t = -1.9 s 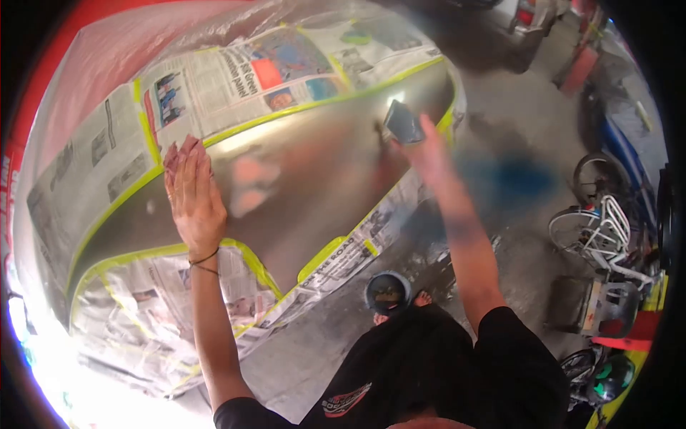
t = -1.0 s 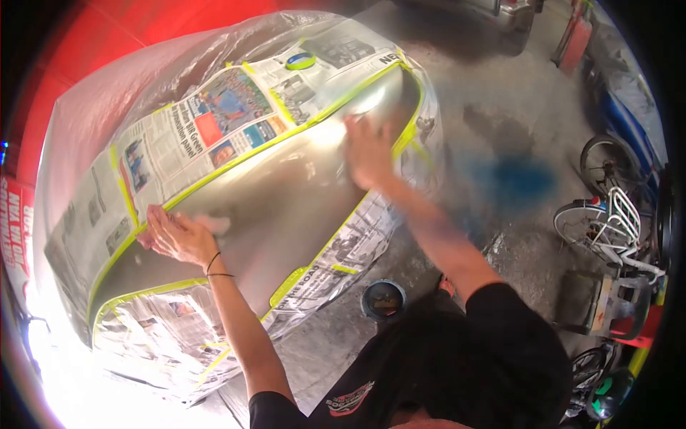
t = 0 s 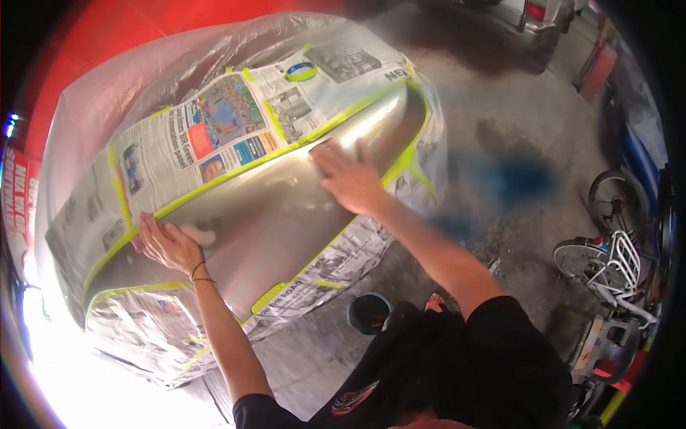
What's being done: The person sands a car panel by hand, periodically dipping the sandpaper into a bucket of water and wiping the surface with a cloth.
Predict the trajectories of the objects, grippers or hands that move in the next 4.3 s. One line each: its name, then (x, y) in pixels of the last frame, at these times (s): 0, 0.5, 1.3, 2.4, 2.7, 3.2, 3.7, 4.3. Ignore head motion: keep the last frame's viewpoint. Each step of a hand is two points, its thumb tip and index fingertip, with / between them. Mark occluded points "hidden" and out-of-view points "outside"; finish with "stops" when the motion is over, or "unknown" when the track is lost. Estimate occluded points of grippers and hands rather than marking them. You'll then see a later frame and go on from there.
dark sandpaper block: (325, 153) (403, 99) (409, 97) (416, 101) (418, 102) (422, 102) (418, 108) (361, 169)
right hand: (332, 170)/(327, 144) (385, 114)/(398, 94) (401, 103)/(409, 91) (408, 104)/(416, 94) (414, 92)/(418, 93) (416, 92)/(418, 88) (411, 106)/(424, 101) (348, 172)/(368, 152)

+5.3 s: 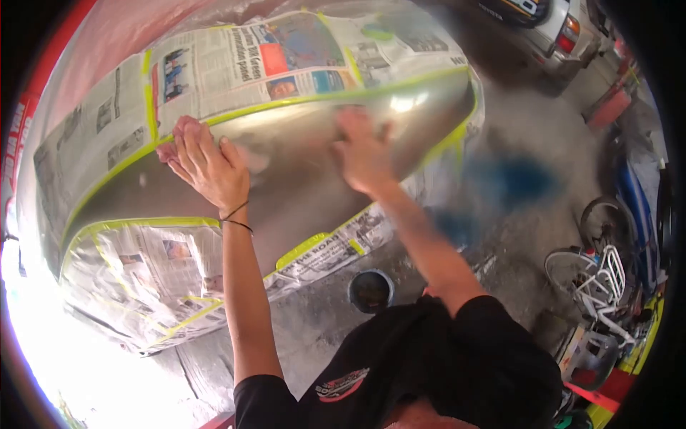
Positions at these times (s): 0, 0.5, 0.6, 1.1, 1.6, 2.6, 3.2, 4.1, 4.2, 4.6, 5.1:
dark sandpaper block: (353, 122) (355, 109) (399, 105) (454, 101) (426, 98) (454, 95) (468, 89) (446, 104) (443, 106) (383, 125) (384, 139)
pink cloth: (180, 139) (180, 137) (181, 137) (178, 145) (175, 146) (184, 183) (290, 29) (313, 45) stops
left hand: (223, 140)/(205, 124) (216, 142)/(201, 123) (216, 141)/(202, 122) (223, 132)/(209, 117) (224, 130)/(211, 116) (225, 145)/(207, 141) (344, 16)/(338, 2) (456, 117)/(448, 123) (449, 100)/(438, 97) (394, 107)/(373, 111) (391, 117)/(376, 129)
right hand: (350, 140)/(356, 113) (333, 130)/(334, 101) (378, 119)/(383, 95) (429, 109)/(442, 89) (417, 102)/(422, 82) (451, 118)/(444, 95) (483, 98)/(468, 88) (468, 51)/(453, 48) (439, 45)/(426, 40) (443, 44)/(431, 40) (389, 67)/(378, 72)

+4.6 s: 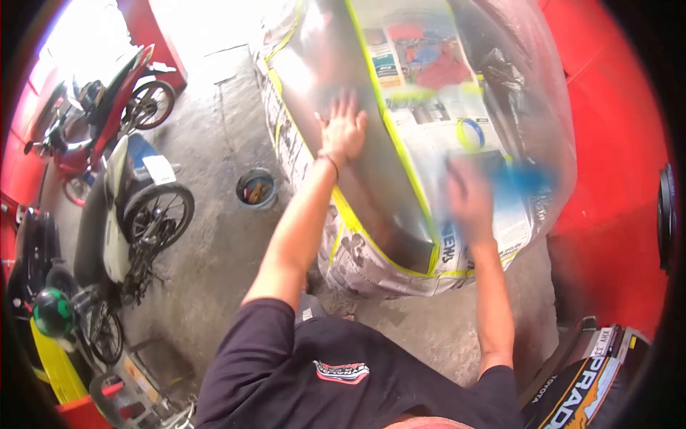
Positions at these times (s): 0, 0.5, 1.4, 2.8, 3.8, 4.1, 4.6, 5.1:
dark sandpaper block: (343, 105) (327, 101) (334, 104) (292, 97) (328, 158) (332, 160) (366, 189) (387, 183)
left hand: (367, 124)/(358, 100) (351, 112)/(338, 97) (359, 124)/(348, 99) (310, 101)/(295, 90) (345, 150)/(323, 141) (344, 155)/(325, 143) (390, 200)/(370, 172) (397, 203)/(398, 179)
right hand: (451, 180)/(453, 161) (400, 106)/(386, 88) (409, 117)/(395, 105) (455, 148)/(457, 131) stops

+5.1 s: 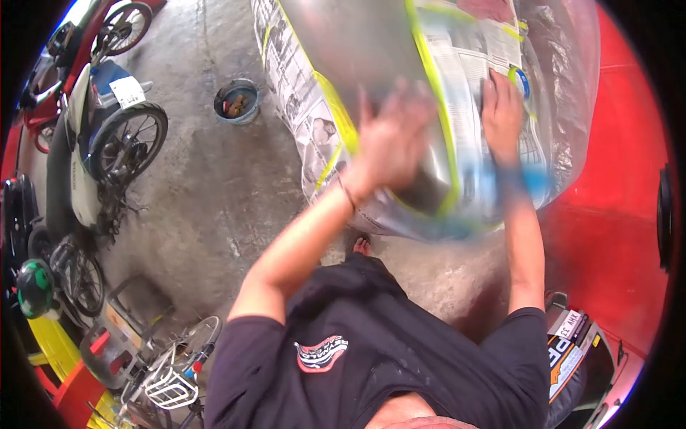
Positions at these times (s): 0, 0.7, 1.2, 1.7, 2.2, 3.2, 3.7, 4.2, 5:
dark sandpaper block: (407, 105) (402, 161) (388, 158) (347, 97) (331, 55) (352, 83) (367, 95) (385, 74) (385, 98)
left hand: (418, 131)/(422, 103) (427, 170)/(403, 140) (418, 169)/(388, 139) (386, 114)/(356, 86) (366, 73)/(351, 45) (379, 81)/(347, 64) (388, 89)/(355, 70) (408, 104)/(400, 65) (412, 120)/(395, 81)

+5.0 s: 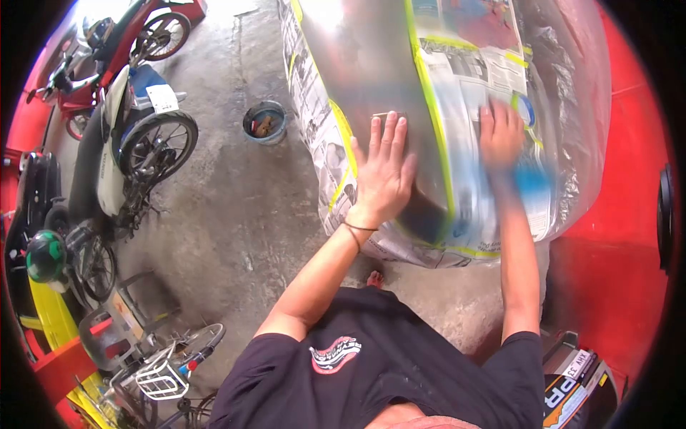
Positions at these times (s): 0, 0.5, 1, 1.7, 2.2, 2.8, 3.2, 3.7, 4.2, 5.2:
dark sandpaper block: (386, 124) (345, 57) (341, 48) (351, 62) (343, 57) (327, 56) (327, 48) (349, 52) (378, 103) (343, 93)
left hand: (410, 146)/(395, 109) (365, 65)/(353, 45) (358, 58)/(349, 38) (370, 79)/(363, 56) (362, 70)/(346, 49) (344, 76)/(337, 50) (343, 66)/(338, 44) (363, 66)/(356, 38) (384, 124)/(387, 84) (359, 115)/(358, 83)
right hand: (485, 110)/(491, 98) (484, 109)/(490, 98) (485, 114)/(492, 99) (527, 174)/(532, 162) (520, 179)/(525, 163) (514, 177)/(523, 164) (515, 178)/(525, 166) (513, 178)/(524, 167) (510, 178)/(522, 167) (507, 176)/(520, 165)

